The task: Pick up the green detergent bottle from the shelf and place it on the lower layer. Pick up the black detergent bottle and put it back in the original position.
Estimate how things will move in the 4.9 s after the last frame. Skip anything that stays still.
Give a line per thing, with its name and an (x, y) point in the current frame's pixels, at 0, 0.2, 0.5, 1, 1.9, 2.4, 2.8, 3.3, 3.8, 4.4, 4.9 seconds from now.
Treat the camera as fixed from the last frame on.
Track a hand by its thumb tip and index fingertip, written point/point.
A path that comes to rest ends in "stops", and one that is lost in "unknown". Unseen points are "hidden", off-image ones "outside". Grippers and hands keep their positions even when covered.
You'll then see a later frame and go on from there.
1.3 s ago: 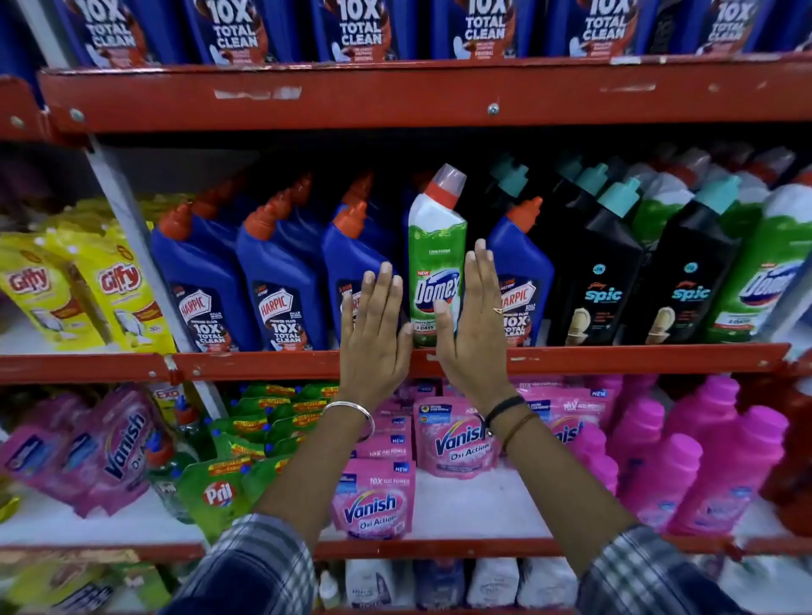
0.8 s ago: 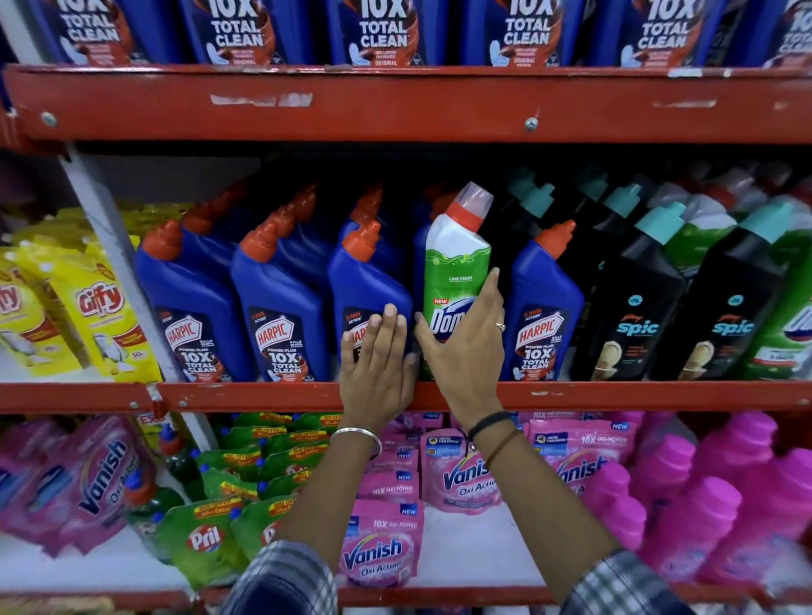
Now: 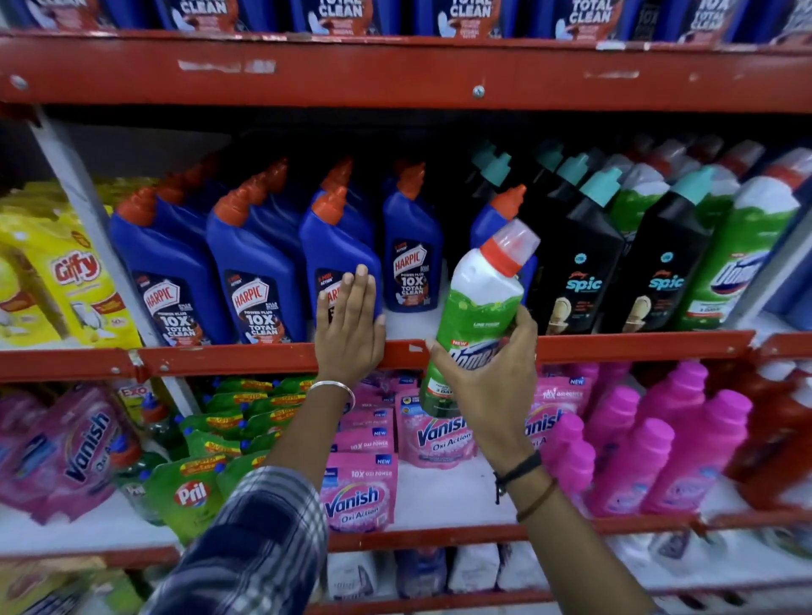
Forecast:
green Domex detergent bottle: (477, 323) (475, 384) (468, 433) (462, 456) (459, 464) stops
blue Harpic bottle: (494, 232) (494, 232) (494, 232) (494, 232) (493, 259) (428, 257) (426, 263) (431, 270) stops
black Spic detergent bottle: (662, 260) (662, 260) (662, 260) (662, 260) (662, 260) (662, 260) (662, 260) (662, 260) (667, 256) (665, 248) (525, 253)
right hand: (427, 340)/(506, 301) (437, 400)/(496, 358) (438, 444)/(480, 411) (436, 472)/(475, 441) (452, 304)/(529, 286) (394, 296)/(469, 277) (388, 296)/(462, 287) (618, 296)/(659, 300) (616, 283)/(695, 269) (600, 266)/(701, 246) (478, 269)/(558, 246)

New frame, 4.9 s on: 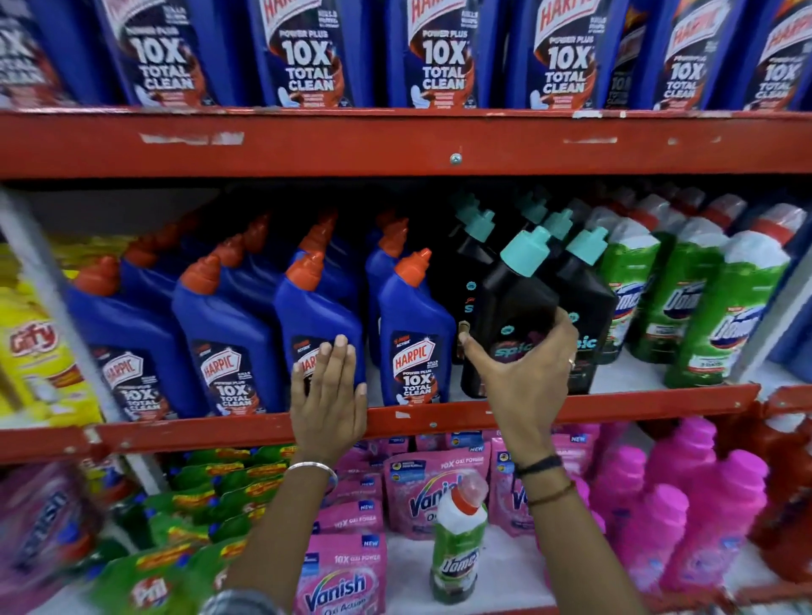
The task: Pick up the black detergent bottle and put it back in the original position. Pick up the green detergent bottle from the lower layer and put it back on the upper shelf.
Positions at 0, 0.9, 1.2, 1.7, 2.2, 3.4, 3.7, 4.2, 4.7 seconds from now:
green Domex detergent bottle: (458, 541) (458, 541) (458, 541) (458, 541) (460, 527) (691, 288) (674, 302) (668, 303) (699, 296)
black Spic detergent bottle: (514, 317) (487, 316) stops
left hand: (358, 378)/(344, 342) (357, 379)/(344, 341) (357, 378)/(343, 340) (358, 379)/(346, 343) (354, 375)/(337, 341) (357, 378)/(343, 341) (357, 378)/(341, 341) (358, 377)/(342, 340) (423, 259)/(409, 245)
right hand: (465, 333)/(548, 307) (462, 351)/(525, 336) (463, 373)/(528, 353) (436, 539)/(489, 503) (433, 567)/(468, 532) (640, 317)/(702, 303) (629, 330)/(674, 315) (624, 333)/(668, 322) (533, 244)/(547, 212)

